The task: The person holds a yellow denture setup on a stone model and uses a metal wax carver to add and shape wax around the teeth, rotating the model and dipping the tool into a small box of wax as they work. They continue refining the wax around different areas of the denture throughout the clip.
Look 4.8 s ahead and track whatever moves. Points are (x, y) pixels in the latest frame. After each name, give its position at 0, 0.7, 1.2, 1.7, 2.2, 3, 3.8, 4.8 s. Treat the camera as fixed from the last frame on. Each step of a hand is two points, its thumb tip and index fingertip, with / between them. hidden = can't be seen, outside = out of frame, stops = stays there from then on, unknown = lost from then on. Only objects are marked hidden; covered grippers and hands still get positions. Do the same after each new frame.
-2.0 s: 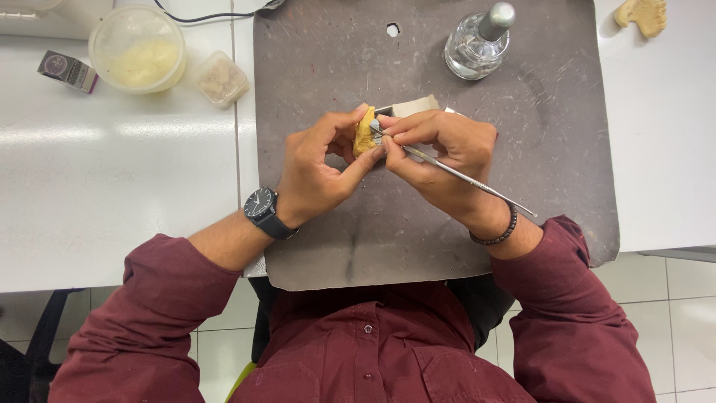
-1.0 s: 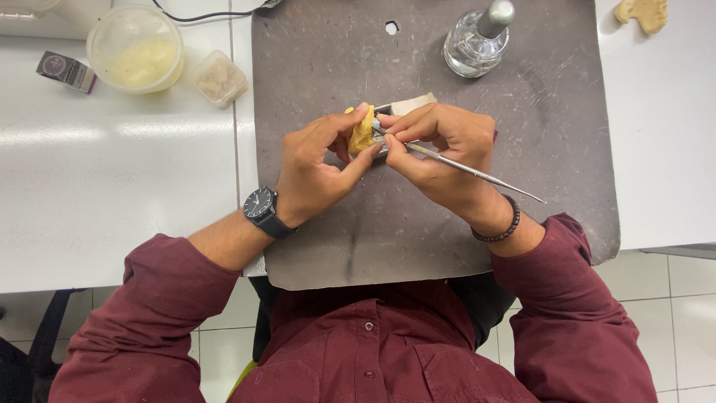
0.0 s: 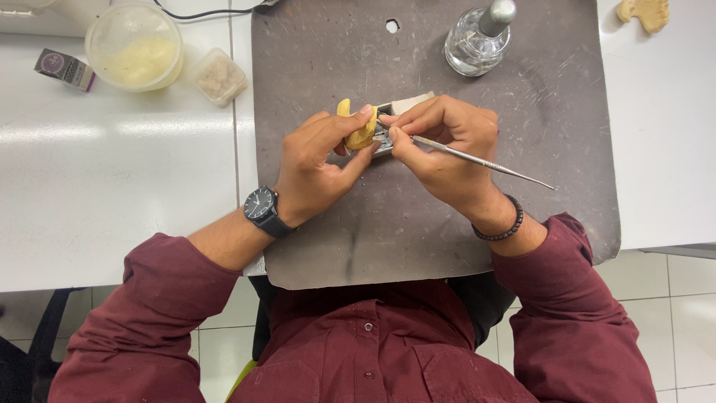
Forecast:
yellow dental model with blue wax tooth: (359, 127) (359, 125) (356, 138) (348, 137) (353, 125) (355, 130) (346, 133) (348, 137)
metal wax carver: (465, 156) (465, 152) (467, 133) (467, 128) (459, 146) (460, 143) (463, 128) (448, 146)
left hand: (374, 148)/(371, 109) (373, 145)/(371, 107) (353, 135)/(370, 116) (341, 125)/(364, 131) (369, 133)/(367, 95) (376, 142)/(371, 94) (336, 116)/(361, 124) (343, 126)/(364, 131)
right hand: (392, 128)/(407, 133) (394, 125)/(408, 129) (404, 102)/(418, 107) (400, 108)/(414, 108) (391, 125)/(402, 122) (393, 119)/(406, 119) (398, 108)/(411, 109) (382, 134)/(394, 131)

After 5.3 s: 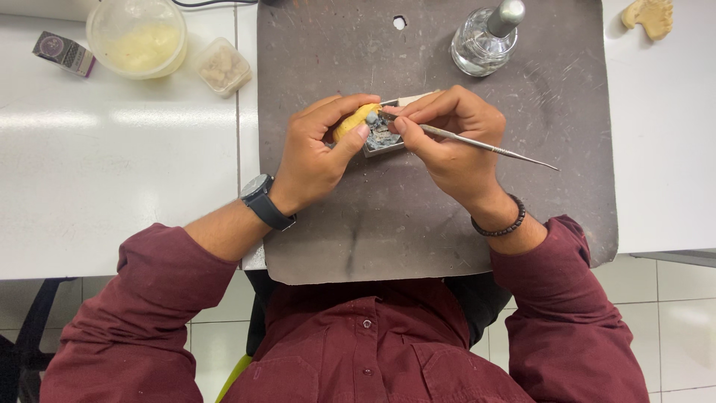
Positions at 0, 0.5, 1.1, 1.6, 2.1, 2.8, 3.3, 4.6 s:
metal wax carver: (468, 140) (466, 151) (467, 157) (464, 158) (465, 157) (462, 161) (462, 159) (470, 138)
left hand: (363, 128)/(374, 102) (378, 137)/(378, 90) (380, 141)/(377, 91) (380, 141)/(376, 92) (381, 140)/(377, 94) (380, 140)/(375, 94) (381, 141)/(377, 95) (348, 108)/(378, 125)

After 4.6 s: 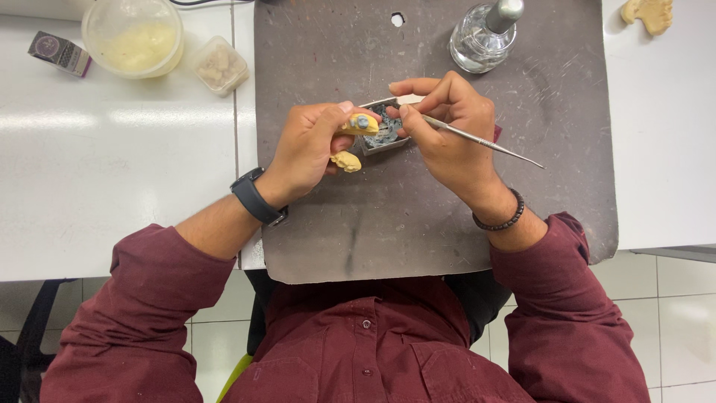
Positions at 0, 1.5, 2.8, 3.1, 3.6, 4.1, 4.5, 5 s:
yellow dental model with blue wax tooth: (354, 133) (356, 138) (366, 118) (366, 118) (363, 120) (364, 121) (369, 118) (349, 133)
metal wax carver: (469, 135) (466, 144) (463, 155) (461, 156) (468, 148) (471, 148) (477, 139) (475, 127)
left hand: (346, 106)/(377, 124) (349, 112)/(376, 131) (384, 146)/(377, 88) (383, 145)/(376, 89) (384, 146)/(376, 88) (386, 150)/(377, 91) (369, 125)/(378, 91) (337, 85)/(376, 124)
right hand: (405, 104)/(421, 108) (399, 116)/(407, 109) (397, 122)/(412, 130) (395, 126)/(412, 131) (398, 117)/(413, 123) (402, 118)/(416, 125) (415, 100)/(429, 107) (414, 99)/(429, 103)

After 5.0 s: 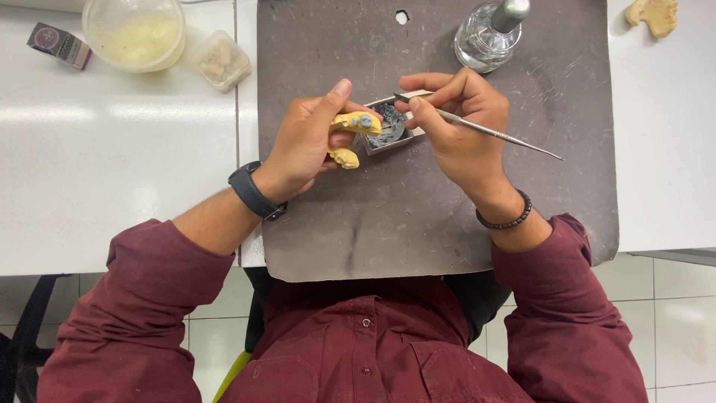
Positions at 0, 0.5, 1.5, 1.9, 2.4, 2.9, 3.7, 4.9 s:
yellow dental model with blue wax tooth: (351, 131) (374, 104) (371, 107) (369, 106) (367, 105) (366, 104) (366, 105) (339, 126)
metal wax carver: (478, 127) (472, 123) (473, 146) (471, 148) (473, 148) (477, 147) (476, 125) (434, 174)
left hand: (339, 82)/(379, 122) (368, 111)/(382, 73) (382, 136)/(378, 85) (381, 135)/(377, 86) (382, 136)/(377, 88) (381, 135)/(381, 90) (361, 118)/(373, 75) (326, 99)/(348, 117)
right hand: (417, 98)/(432, 102) (416, 98)/(423, 86) (403, 119)/(419, 122) (402, 120)/(416, 123) (402, 122)/(418, 126) (402, 121)/(420, 126) (412, 97)/(429, 104) (373, 150)/(385, 141)

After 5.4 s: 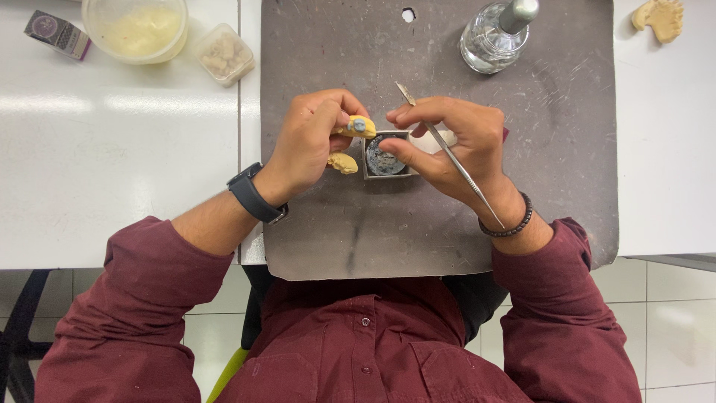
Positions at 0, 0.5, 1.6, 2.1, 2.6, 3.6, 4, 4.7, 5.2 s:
yellow dental model with blue wax tooth: (351, 135) (360, 138) (371, 110) (368, 115) stops
metal wax carver: (450, 154) (448, 153) (471, 170) (486, 139) (474, 164) (465, 168) stops
left hand: (341, 113)/(360, 128) (348, 124)/(371, 131) (385, 137)/(379, 108) stops
right hand: (385, 142)/(402, 118) (399, 129)/(399, 108) (399, 134)/(414, 136) (414, 115)/(422, 102) (399, 133)/(417, 135) (395, 134)/(413, 138) stops

